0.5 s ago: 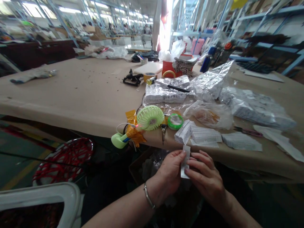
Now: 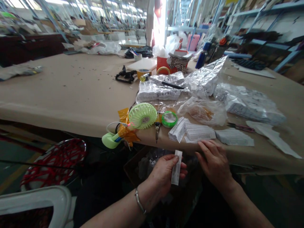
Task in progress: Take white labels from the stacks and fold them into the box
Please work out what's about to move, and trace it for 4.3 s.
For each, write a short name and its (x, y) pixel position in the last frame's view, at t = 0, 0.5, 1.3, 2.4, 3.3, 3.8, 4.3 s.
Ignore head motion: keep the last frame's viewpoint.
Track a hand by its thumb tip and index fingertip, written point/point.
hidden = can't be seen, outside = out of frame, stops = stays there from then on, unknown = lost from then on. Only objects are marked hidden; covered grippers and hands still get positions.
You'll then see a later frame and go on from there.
white label: (177, 168) (179, 170) (185, 156) (175, 175) hidden hidden hidden
white label: hidden hidden (184, 170) (185, 167) (175, 171) stops
left hand: (179, 157)/(181, 159) (182, 159)/(185, 161) (189, 161)/(190, 163) (180, 161)/(182, 167) (169, 163)/(176, 167) (172, 166)/(174, 166) (173, 163)/(174, 164)
right hand: (198, 152)/(198, 142) (200, 147)/(199, 146) (190, 173)/(185, 174) (193, 164)/(192, 163) (180, 178)/(179, 186) (177, 182)/(176, 189) (172, 187)/(170, 189)

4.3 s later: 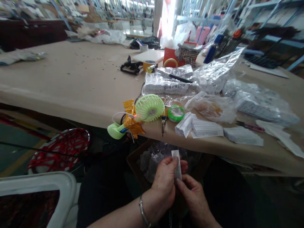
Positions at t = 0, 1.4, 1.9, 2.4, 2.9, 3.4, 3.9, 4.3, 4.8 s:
white label: (177, 165) (181, 169) (181, 170) (180, 171) hidden hidden hidden hidden hidden
white label: hidden hidden (246, 141) (227, 152) (180, 176) (177, 175) (182, 186) (181, 193) (185, 206)
left hand: (178, 157)/(179, 158) (184, 161)/(182, 158) unknown
right hand: (176, 180)/(174, 182) (247, 155)/(249, 142) (246, 151)/(240, 143) (235, 163)/(230, 160) (187, 187)/(180, 187) (183, 186)/(175, 185) (185, 167)/(185, 167) (184, 172)/(184, 170) (192, 196)/(185, 188)

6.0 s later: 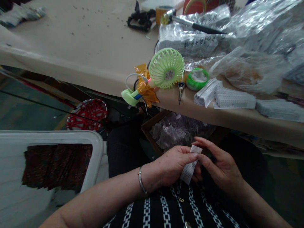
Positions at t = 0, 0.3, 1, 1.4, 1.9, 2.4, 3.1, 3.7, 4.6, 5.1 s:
white label: (190, 165) (192, 169) (191, 168) (184, 155) (179, 136) (177, 115) (177, 111) (176, 113) hidden hidden
white label: hidden hidden hidden hidden hidden hidden hidden hidden (210, 101) (209, 108)
left hand: (205, 155)/(204, 163) (206, 160)/(204, 172) (203, 158)/(205, 168) (192, 145)/(193, 158) (186, 134)/(187, 147) (175, 111)/(178, 115) (175, 106)/(178, 111) (174, 109)/(178, 114) (175, 131)/(178, 135) (204, 115)/(207, 122)
right hand: (199, 157)/(196, 141) (195, 161)/(186, 150) (206, 161)/(185, 146) (190, 142)/(190, 143) (181, 132)/(182, 136) (180, 111)/(180, 114) (181, 107)/(179, 110) (180, 113)/(179, 113) (205, 113)/(205, 103) (211, 117)/(207, 117)

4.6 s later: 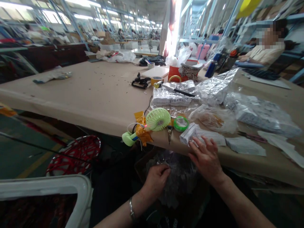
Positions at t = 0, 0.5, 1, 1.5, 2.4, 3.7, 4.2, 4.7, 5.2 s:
white label: (194, 141) (193, 148) (188, 165) (194, 170) hidden hidden hidden hidden hidden
white label: hidden hidden hidden (213, 156) (196, 176) hidden hidden hidden hidden
white label: hidden hidden hidden hidden hidden (192, 178) (194, 184) (187, 182) (186, 183)
left hand: (169, 170)/(173, 174) (190, 155)/(194, 160) (193, 157)/(194, 159) (198, 161)/(201, 164) (201, 165)/(202, 165) (199, 166)/(198, 168) (201, 171)/(203, 177) (197, 175)/(197, 178) (197, 174)/(196, 179)
right hand: (192, 151)/(190, 142) (197, 155)/(193, 155) (208, 152)/(209, 141) (215, 159)/(210, 157) (229, 165)/(231, 152) (196, 189)/(190, 186) (196, 166)/(196, 168) (195, 173)/(193, 162) (193, 175)/(189, 164)

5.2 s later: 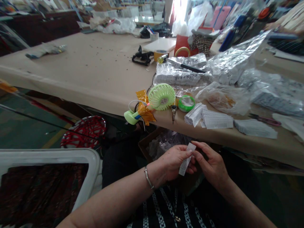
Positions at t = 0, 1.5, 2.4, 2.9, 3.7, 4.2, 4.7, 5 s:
white label: (187, 159) (172, 130) (173, 130) hidden hidden hidden hidden hidden
white label: hidden hidden hidden hidden hidden hidden (211, 139) (198, 148)
left hand: (199, 151)/(197, 156) (170, 127)/(174, 130) (170, 128)/(174, 131) (169, 139)/(172, 142) (202, 134)/(203, 137) (203, 138)/(200, 145) (205, 139)/(202, 141) (204, 139)/(205, 141)
right hand: (195, 152)/(191, 143) (175, 127)/(174, 129) (174, 130)/(174, 130) (194, 128)/(194, 121) (207, 141)/(202, 136) (213, 135)/(216, 124) (214, 142)/(209, 140) (202, 151)/(196, 151)

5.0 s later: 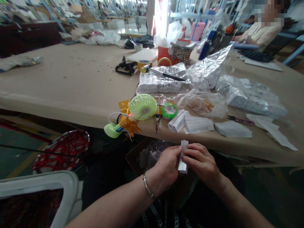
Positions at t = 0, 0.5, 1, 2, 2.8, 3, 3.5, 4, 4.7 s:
white label: hidden hidden (215, 144) (178, 168) (174, 183) (174, 188) (168, 177) (165, 176) (155, 144)
left hand: (188, 146)/(189, 148) (186, 150)/(186, 151) (188, 152)/(190, 154) (182, 156)/(187, 159) (181, 176)/(184, 184) (184, 180)/(184, 187) (177, 168)/(178, 174) (172, 165)/(174, 172) (154, 146)/(159, 146)
right hand: (187, 160)/(182, 160) (223, 145)/(232, 132) (219, 152)/(215, 149) (188, 158)/(188, 155) (179, 176)/(172, 160) (179, 181)/(176, 177) (175, 168)/(171, 156) (173, 162)/(171, 152) (157, 143)/(160, 146)

